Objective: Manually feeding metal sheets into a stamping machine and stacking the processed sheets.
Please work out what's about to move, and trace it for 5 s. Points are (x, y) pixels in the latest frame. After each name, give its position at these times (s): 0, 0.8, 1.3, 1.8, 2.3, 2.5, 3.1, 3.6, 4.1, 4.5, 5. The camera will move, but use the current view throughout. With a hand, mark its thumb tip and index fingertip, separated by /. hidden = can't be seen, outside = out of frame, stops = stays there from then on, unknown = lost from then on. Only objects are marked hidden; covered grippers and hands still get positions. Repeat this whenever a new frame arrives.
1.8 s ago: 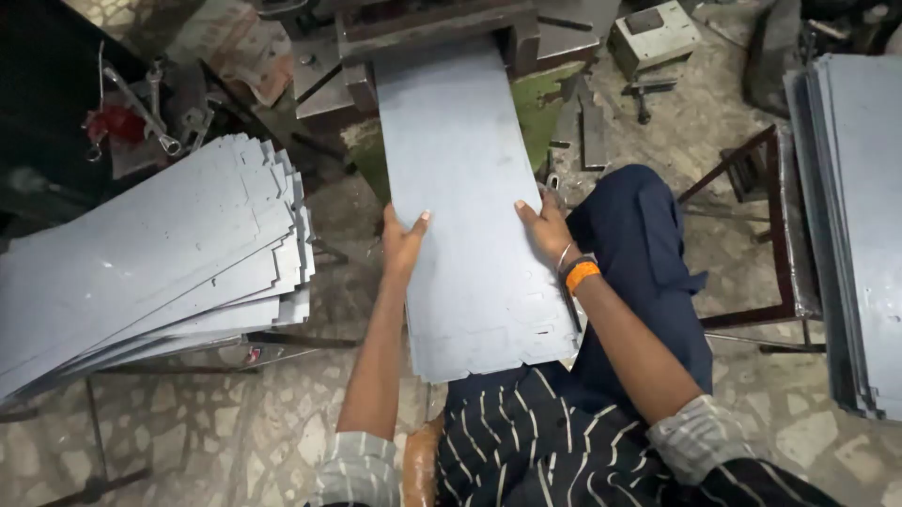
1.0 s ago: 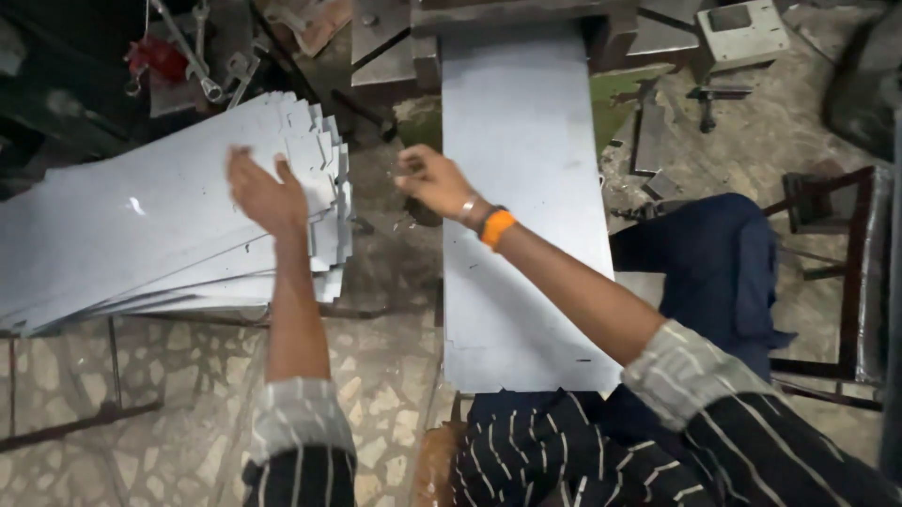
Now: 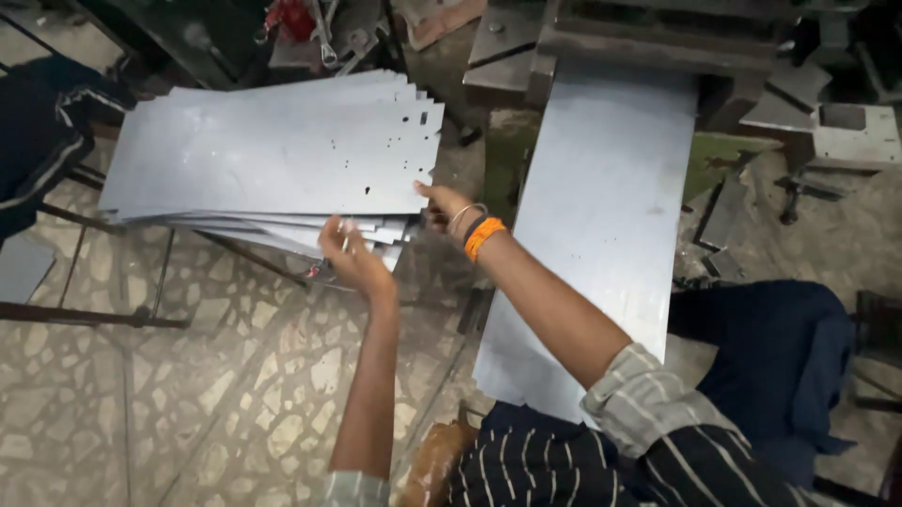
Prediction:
grey punched metal sheet: (275, 152) (568, 303) (705, 251) (714, 226) (684, 142) (685, 103) (691, 99) (683, 104) (676, 100) (671, 97) (674, 106)
left hand: (348, 222)/(331, 217) (490, 308)/(465, 268) (599, 250)/(585, 220) (612, 241)/(594, 215) (602, 120)/(588, 109) (620, 75)/(607, 66) (627, 71)/(614, 65) (630, 73)/(600, 75) (625, 64)/(595, 67) (622, 62)/(590, 66) (618, 70)/(599, 62)
right hand: (415, 188)/(427, 200) (739, 272)/(690, 277) (754, 280)/(752, 254) (777, 270)/(772, 256) (752, 153)/(756, 144) (760, 105)/(766, 97) (764, 96)/(774, 84) (755, 96)/(769, 90) (750, 86)/(758, 82) (749, 88)/(761, 86) (751, 95)/(761, 84)

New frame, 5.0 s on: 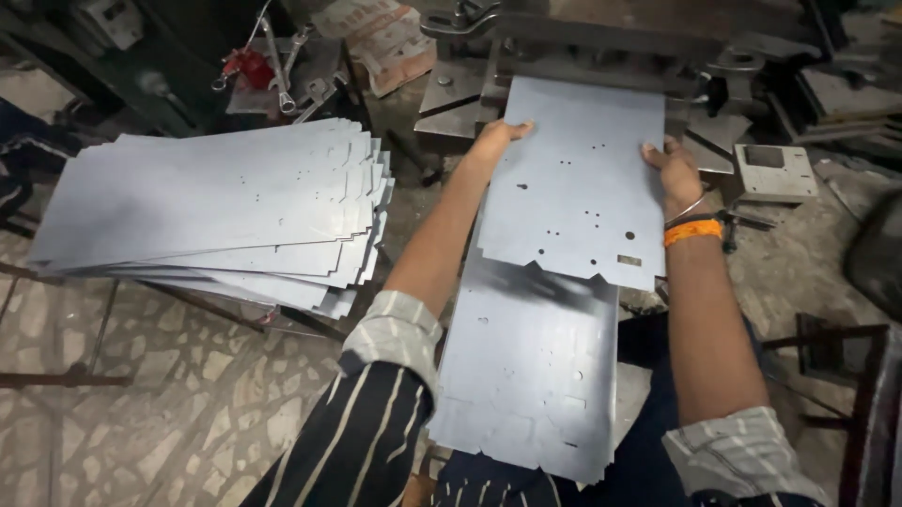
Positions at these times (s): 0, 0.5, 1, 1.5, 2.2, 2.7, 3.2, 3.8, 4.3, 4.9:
grey punched metal sheet: (581, 158) (564, 279) (555, 296) (561, 352) stops
grey punched metal sheet: (209, 197) (209, 197) (209, 197) (209, 197) (316, 248) (526, 306) (592, 242) (596, 152) stops
left hand: (533, 126)/(518, 117) (510, 266)/(502, 246) (506, 278)/(498, 267) (298, 189)/(260, 177) (277, 279)/(285, 275) (463, 309)/(451, 285) (511, 183)/(522, 180) (549, 118)/(540, 109) stops
right hand: (649, 145)/(657, 135) (634, 281)/(641, 260) (614, 288)/(626, 273) (454, 247)/(453, 237) (438, 289)/(445, 298) (636, 309)/(613, 297) (666, 233)/(676, 218) (674, 123)/(677, 113) (670, 123)/(676, 111) (667, 124)/(677, 115)

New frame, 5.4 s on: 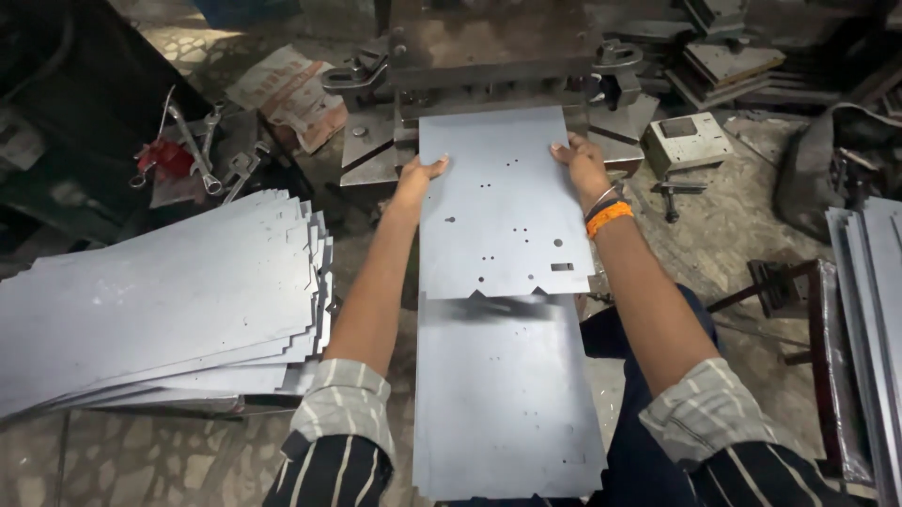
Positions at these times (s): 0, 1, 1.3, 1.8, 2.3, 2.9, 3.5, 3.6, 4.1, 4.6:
grey punched metal sheet: (500, 176) (509, 386) (497, 458) stops
grey punched metal sheet: (155, 303) (155, 303) (155, 303) (163, 326) (343, 329) (502, 302) (491, 211) (488, 200) (499, 193) (498, 188)
left hand: (446, 163)/(436, 153) (454, 355)/(435, 329) (319, 319)/(293, 297) (266, 347)/(256, 331) (264, 402)/(249, 387) (441, 307)/(431, 285) (434, 201)/(425, 186) (430, 186)/(421, 176) (439, 178)/(428, 168) (440, 171)/(430, 163)
right hand: (555, 148)/(560, 136) (573, 329)/(581, 306) (517, 320)/(510, 301) (322, 336)/(334, 333) (534, 375)/(517, 375) (567, 296)/(570, 272) (555, 201)/(557, 180) (551, 188)/(552, 168) (560, 176)/(562, 156) (555, 171)/(569, 153)

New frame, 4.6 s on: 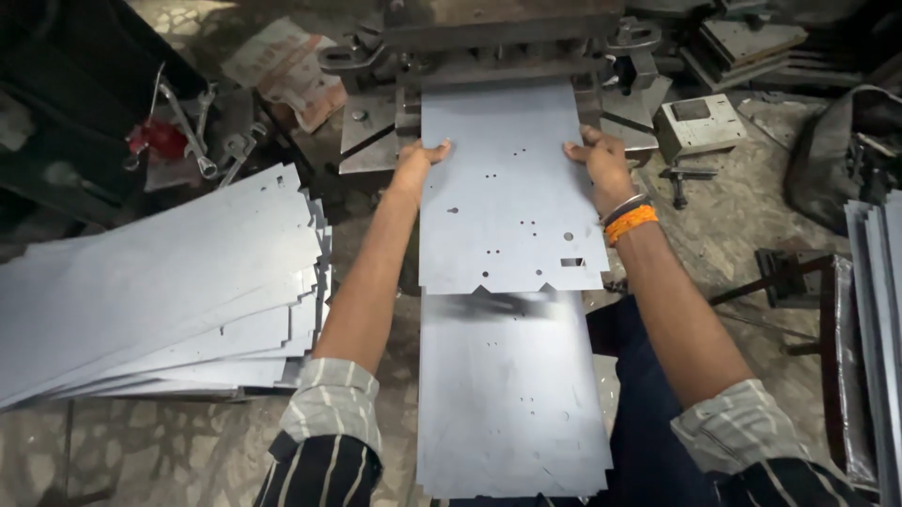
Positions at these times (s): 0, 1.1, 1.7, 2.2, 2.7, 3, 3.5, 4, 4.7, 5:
grey punched metal sheet: (507, 166) (510, 167) (518, 289) (526, 321) (513, 321) (510, 326) (502, 397) stops
smudged grey punched metal sheet: hidden hidden hidden (122, 329) (122, 329) (122, 329) (122, 329) (149, 332) (310, 378) (409, 389)
left hand: (451, 145)/(441, 138) (458, 140)/(443, 136) (457, 321)/(449, 304) (467, 333)/(458, 315) (467, 339)/(449, 329) (448, 326)/(442, 325) (203, 288)/(157, 283) (277, 324)/(254, 312) (264, 428)/(255, 417) (361, 448)/(349, 415)
right hand: (566, 144)/(580, 127) (568, 138)/(573, 123) (587, 318)/(592, 291) (601, 337)/(601, 314) (566, 322)/(575, 315) (568, 323)/(594, 311) (343, 313)/(345, 292) (319, 302)/(329, 304) (491, 332)/(472, 327) (515, 320)/(492, 321)

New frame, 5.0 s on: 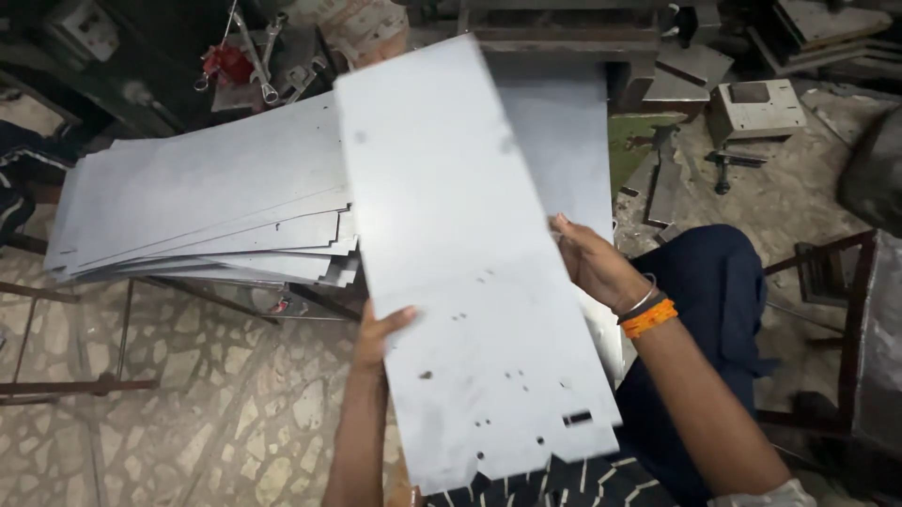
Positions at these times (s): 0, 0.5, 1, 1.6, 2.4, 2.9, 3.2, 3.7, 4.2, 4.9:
smudged grey punched metal sheet: (465, 268) (563, 245) (570, 230) (574, 176) (567, 92) (573, 82) (575, 83) (566, 86) (569, 89) (569, 223)
left hand: (417, 312)/(405, 285) (508, 264)/(499, 235) (512, 272)/(500, 246) (496, 186)/(495, 175) (514, 77)/(503, 67) (522, 71)/(510, 64) (524, 69)/(507, 64) (515, 68)/(498, 66) (519, 74)/(499, 76) (503, 248)/(479, 222)
right hand: (572, 220)/(547, 222) (624, 223)/(629, 212) (634, 216)/(640, 195) (661, 167)/(651, 158) (629, 68)/(640, 57) (637, 66)/(646, 55) (644, 63)/(651, 55) (636, 67)/(646, 62) (631, 68)/(639, 61) (629, 242)/(639, 216)

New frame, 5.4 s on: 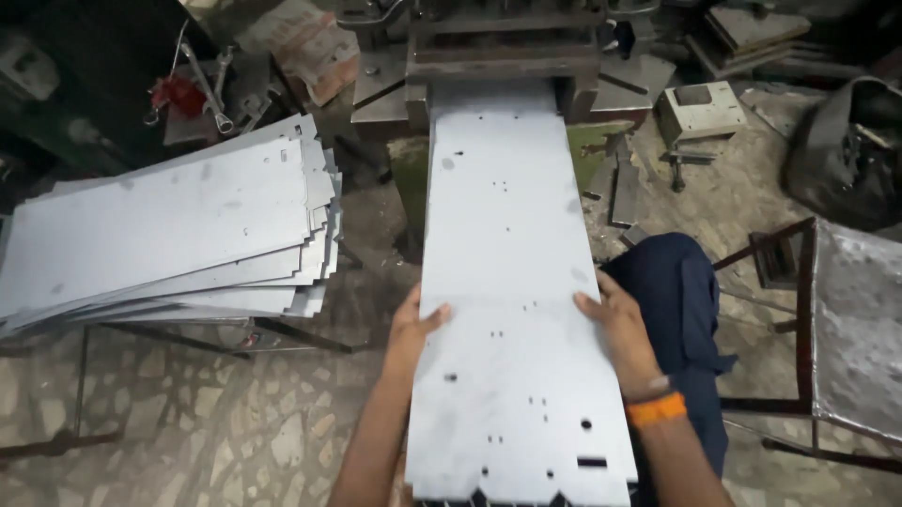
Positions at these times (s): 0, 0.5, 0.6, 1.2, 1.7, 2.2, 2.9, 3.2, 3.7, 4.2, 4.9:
smudged grey punched metal sheet: (510, 296) (497, 259) (495, 257) (456, 273) stops
smudged grey punched metal sheet: (155, 225) (155, 225) (155, 225) (155, 225) (137, 271) (138, 264) (334, 291) (451, 317) (504, 261) (512, 207) (509, 155)
left hand: (455, 311)/(434, 284) (453, 290)/(434, 282) (452, 289)/(435, 284) (271, 241)/(229, 235) (314, 287)/(282, 267) (252, 322)/(232, 325) (309, 330)/(306, 327) (383, 346)/(364, 316) (422, 258)/(418, 237) (451, 198)/(447, 183) (417, 148)/(427, 143)
right hand: (575, 300)/(585, 272) (554, 270)/(569, 262) (552, 271)/(570, 264) (363, 276)/(366, 251) (325, 270)/(333, 272) (311, 281)/(320, 280) (498, 317)/(504, 316) (652, 289)/(634, 308) (625, 253)/(615, 233) (618, 227)/(621, 235) (579, 158)/(589, 142)

